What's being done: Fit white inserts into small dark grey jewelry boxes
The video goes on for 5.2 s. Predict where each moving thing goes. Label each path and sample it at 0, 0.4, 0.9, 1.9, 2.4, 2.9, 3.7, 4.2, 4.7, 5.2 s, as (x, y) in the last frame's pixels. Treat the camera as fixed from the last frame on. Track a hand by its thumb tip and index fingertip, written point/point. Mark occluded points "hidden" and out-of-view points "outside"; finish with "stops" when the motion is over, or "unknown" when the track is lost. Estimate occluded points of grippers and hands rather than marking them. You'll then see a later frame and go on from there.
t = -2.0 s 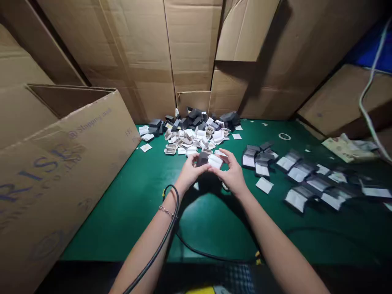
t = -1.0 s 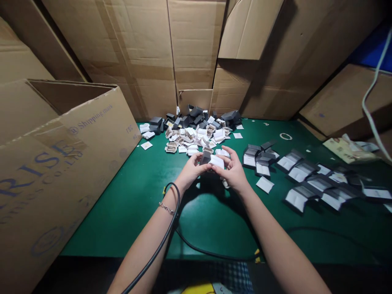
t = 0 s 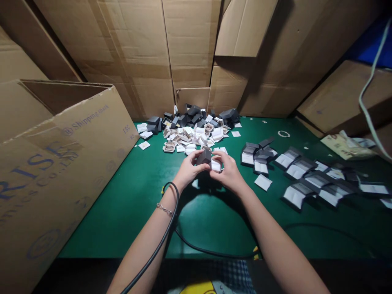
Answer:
dark grey hinged jewelry box: (205, 158) (205, 157) (205, 158) (202, 156) (199, 162) stops
white jewelry box insert: (216, 165) (215, 166) (216, 167) (208, 165) (199, 167) stops
left hand: (210, 166)/(205, 153) (210, 167)/(205, 152) (210, 167)/(205, 153) (205, 160)/(203, 149) (193, 147)/(203, 154) (196, 151)/(204, 161) (194, 150)/(201, 160) (194, 152)/(202, 160) (196, 150)/(205, 160) (197, 150)/(204, 161)
right hand: (211, 171)/(210, 155) (208, 172)/(210, 154) (209, 173)/(210, 153) (205, 169)/(207, 150) (203, 169)/(201, 165) (201, 171)/(199, 169) (203, 169)/(200, 170) (204, 169)/(201, 170) (203, 169)/(206, 170) (201, 171)/(199, 169)

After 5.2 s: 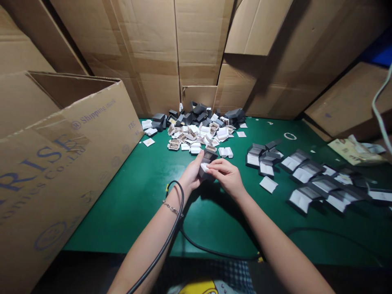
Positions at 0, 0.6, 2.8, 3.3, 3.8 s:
dark grey hinged jewelry box: (208, 163) (203, 156) (200, 154) (206, 157) (194, 151)
white jewelry box insert: (205, 167) (203, 164) (200, 157) (206, 162) (194, 156)
left hand: (203, 149)/(210, 160) (194, 148)/(206, 150) (195, 145)/(203, 147) (196, 144)/(210, 148) (184, 145)/(203, 140)
right hand: (207, 170)/(205, 168) (211, 173)/(200, 163) (160, 167)/(149, 173) (189, 156)/(179, 152) (195, 157)/(190, 160)

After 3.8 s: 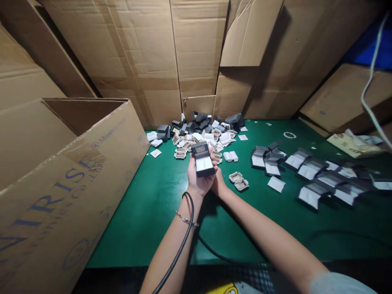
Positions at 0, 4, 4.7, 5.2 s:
dark grey hinged jewelry box: (203, 159) (297, 147) stops
white jewelry box insert: (204, 164) (291, 149) stops
left hand: (193, 154)/(210, 149) (221, 172)/(223, 173) (212, 167)/(215, 167) (193, 138)/(192, 132)
right hand: (204, 165)/(199, 168) (308, 237)/(289, 223) (245, 282)/(240, 266) (213, 213)/(211, 211)

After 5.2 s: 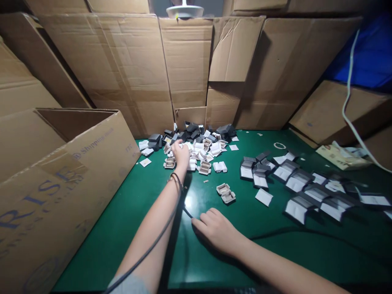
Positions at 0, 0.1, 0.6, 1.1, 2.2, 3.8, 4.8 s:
left hand: (183, 147)/(182, 141) (175, 141)/(172, 135) (167, 138)/(158, 133) (165, 142)/(156, 139) (163, 148)/(155, 139) (183, 137)/(169, 132) (183, 135)/(179, 135)
right hand: (198, 227)/(196, 225) (196, 226)/(193, 227) (191, 231)/(189, 220) stops

